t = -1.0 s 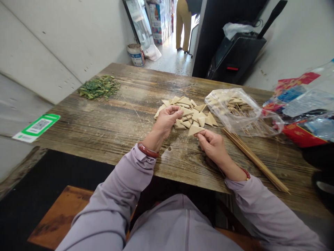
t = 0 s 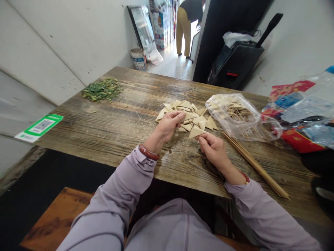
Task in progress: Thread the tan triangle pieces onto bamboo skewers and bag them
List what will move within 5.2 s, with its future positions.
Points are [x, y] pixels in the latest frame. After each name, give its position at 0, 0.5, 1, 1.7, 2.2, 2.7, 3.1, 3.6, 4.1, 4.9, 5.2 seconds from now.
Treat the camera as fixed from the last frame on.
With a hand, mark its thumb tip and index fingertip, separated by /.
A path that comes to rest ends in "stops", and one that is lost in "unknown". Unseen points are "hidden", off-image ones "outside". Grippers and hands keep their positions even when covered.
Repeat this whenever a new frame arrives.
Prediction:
left hand: [189, 113]/[186, 117] [188, 112]/[186, 117] [190, 113]/[189, 118] [191, 114]/[190, 118] [191, 116]/[189, 121] [192, 116]/[190, 122] [192, 117]/[190, 123] [191, 116]/[191, 119] [196, 120]/[190, 126] [193, 117]/[186, 124] [191, 113]/[189, 119]

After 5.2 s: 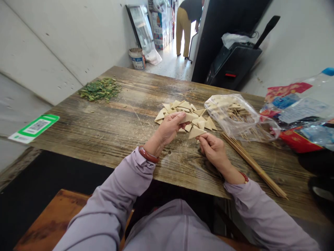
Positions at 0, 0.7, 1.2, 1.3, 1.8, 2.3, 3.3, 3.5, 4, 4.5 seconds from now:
bamboo skewer: [196, 132] [196, 132] [196, 132] [196, 132] [195, 132] [193, 131] [196, 128] [201, 125] [208, 122] [206, 123]
tan triangle piece: [196, 132] [197, 132] [196, 132] [196, 132] [195, 131] [193, 130] [195, 127] [201, 123] [209, 121] [207, 122]
tan triangle piece: [188, 118] [189, 119] [190, 120] [190, 120] [191, 119] [191, 117] [195, 118] [198, 115] [206, 113] [205, 113]
left hand: [190, 113]/[188, 119] [189, 114]/[189, 119] [190, 116]/[189, 124] [190, 116]/[190, 124] [189, 115]/[189, 121] [192, 114]/[190, 122] [195, 114]/[192, 121] [187, 109]/[188, 114] [186, 124]/[185, 125] [189, 132]/[188, 128]
right hand: [199, 138]/[197, 142] [199, 138]/[197, 141] [199, 137]/[197, 142] [199, 137]/[197, 142] [199, 137]/[197, 141] [196, 137]/[194, 140] [197, 133]/[195, 138] [202, 131]/[199, 134] [209, 127]/[206, 131] [208, 127]/[204, 131]

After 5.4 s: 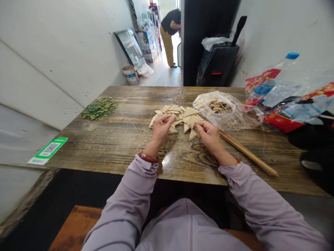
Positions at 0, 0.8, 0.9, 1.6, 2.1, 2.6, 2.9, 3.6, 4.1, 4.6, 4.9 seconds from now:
bamboo skewer: [194, 121] [184, 131] stops
tan triangle piece: [194, 119] [184, 132] stops
tan triangle piece: [190, 112] [178, 126] stops
left hand: [175, 118]/[174, 117] [168, 114]/[168, 115] [169, 114]/[168, 115] [170, 115]/[168, 115] [170, 115]/[167, 115] [171, 115]/[169, 116] [173, 116]/[170, 117] [175, 118]/[172, 120] [170, 114]/[173, 118] stops
right hand: [195, 125]/[194, 129] [188, 137]/[187, 141] stops

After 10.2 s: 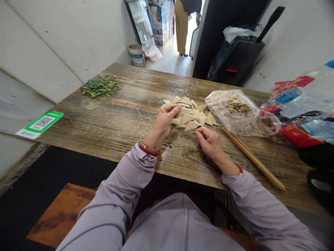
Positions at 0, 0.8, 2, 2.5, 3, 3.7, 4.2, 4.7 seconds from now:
bamboo skewer: [192, 125] [197, 121] [276, 117] [278, 116] [252, 114] [240, 102] hidden hidden
tan triangle piece: [192, 125] [198, 120] [278, 117] [279, 116] [253, 113] [241, 101] hidden hidden
tan triangle piece: [187, 119] [195, 112] [281, 104] [278, 107] [248, 107] [237, 97] hidden hidden
tan triangle piece: [183, 111] [191, 107] [283, 91] [277, 100] [245, 101] [232, 96] hidden hidden
clear plastic bag of skewered pieces: [239, 112] [239, 112] [239, 112] [244, 108] [259, 110] [246, 105] [248, 106] [247, 109]
left hand: [183, 106]/[182, 108] [193, 115]/[192, 110] [197, 109]/[193, 105] [235, 122]/[238, 118] [237, 108]/[232, 111] [226, 111]/[223, 114] [231, 122]/[229, 123] [223, 113]/[221, 114]
right hand: [195, 131]/[194, 136] [198, 126]/[196, 131] [273, 138]/[259, 137] [280, 129]/[271, 133] [259, 125]/[252, 129] [247, 109]/[246, 117] [216, 109]/[216, 112] [228, 114]/[222, 115]

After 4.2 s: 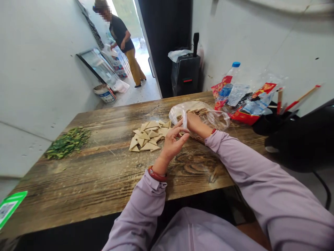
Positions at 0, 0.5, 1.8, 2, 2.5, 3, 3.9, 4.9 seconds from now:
bundle of bamboo skewers: [223, 151] [223, 151] [223, 151] [223, 151] [219, 153] [203, 152] [203, 151] [214, 156]
bamboo skewer: hidden hidden hidden hidden hidden hidden [200, 147] [170, 146]
tan triangle piece: hidden hidden [167, 129] [168, 130] [166, 131] [163, 138] [157, 138] [159, 139]
left hand: [189, 134]/[189, 134] [180, 130]/[181, 130] [172, 134]/[172, 137] [171, 134]/[171, 134] [171, 136]/[171, 138] [163, 137]/[164, 138] [158, 140]/[157, 142] [158, 138]/[156, 142]
right hand: [182, 123]/[183, 125] [190, 124]/[187, 126] unknown

